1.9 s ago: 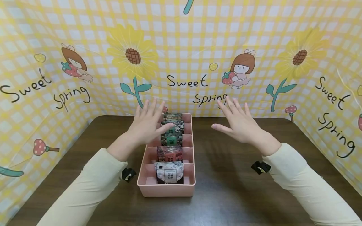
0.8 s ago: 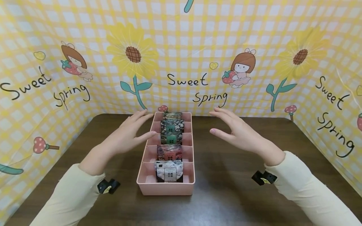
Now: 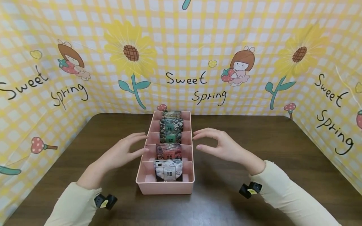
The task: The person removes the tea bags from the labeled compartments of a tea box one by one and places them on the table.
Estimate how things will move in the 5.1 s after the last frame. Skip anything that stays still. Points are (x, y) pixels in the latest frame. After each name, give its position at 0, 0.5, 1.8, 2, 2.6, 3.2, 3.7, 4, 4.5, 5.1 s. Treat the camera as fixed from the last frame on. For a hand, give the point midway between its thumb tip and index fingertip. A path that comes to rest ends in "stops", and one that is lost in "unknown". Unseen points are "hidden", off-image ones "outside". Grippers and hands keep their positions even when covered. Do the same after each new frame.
white and black tea bag: (169, 171) (169, 171) (169, 171) (169, 172) (170, 172) (171, 170) (176, 160) (179, 155) (187, 144) (204, 131)
right hand: (189, 143) (179, 153) (175, 162) (175, 162) (176, 163) (178, 158) (183, 148) (187, 143) (197, 135) (212, 122)

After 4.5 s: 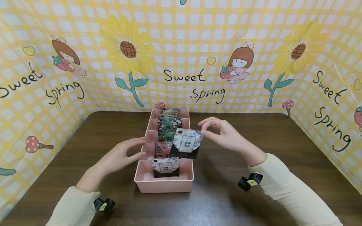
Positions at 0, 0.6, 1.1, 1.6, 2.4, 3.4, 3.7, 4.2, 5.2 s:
white and black tea bag: (186, 143) (203, 130) (208, 126) (207, 127) (205, 127) (203, 128) stops
right hand: (196, 133) (210, 120) (212, 116) (209, 118) (207, 119) (204, 120) (203, 121) (203, 122) (197, 114)

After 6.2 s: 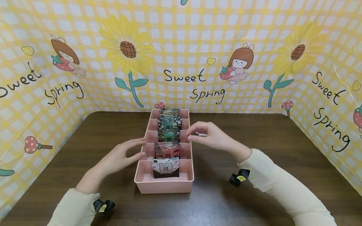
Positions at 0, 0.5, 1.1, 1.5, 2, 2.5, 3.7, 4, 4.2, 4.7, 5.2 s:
white and black tea bag: (166, 168) (166, 168) (166, 168) (169, 169) (172, 162) (178, 153) (212, 134) (218, 133) (220, 132) (226, 131) (229, 130)
right hand: (181, 137) (172, 155) (171, 159) (172, 155) (176, 147) (185, 138) (217, 122) (222, 121) (225, 120) (229, 121) (232, 122)

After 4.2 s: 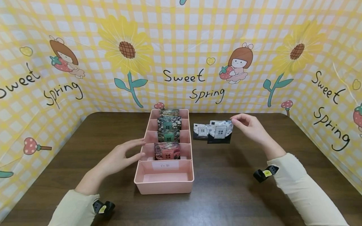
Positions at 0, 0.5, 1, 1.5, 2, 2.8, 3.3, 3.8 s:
white and black tea bag: (220, 132) (226, 131) (229, 130) (228, 130) (226, 129) stops
right hand: (224, 120) (229, 121) (232, 122) (230, 120) (227, 119) (226, 119) stops

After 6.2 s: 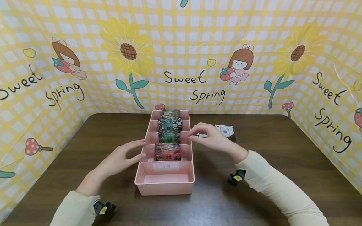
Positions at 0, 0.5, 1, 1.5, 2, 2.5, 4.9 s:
red and black tea bag: (168, 154) (168, 154) (168, 154) (168, 154) (168, 154) (170, 153) (222, 134)
right hand: (183, 136) (175, 141) (173, 145) (173, 148) (173, 148) (176, 143) (227, 122)

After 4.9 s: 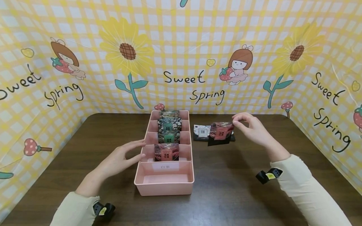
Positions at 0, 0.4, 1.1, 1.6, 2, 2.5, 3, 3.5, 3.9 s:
red and black tea bag: (221, 134) (232, 131) (244, 131) stops
right hand: (226, 122) (237, 119) (248, 120) (249, 123) (248, 122) (247, 121) (247, 122) (246, 124) (245, 125)

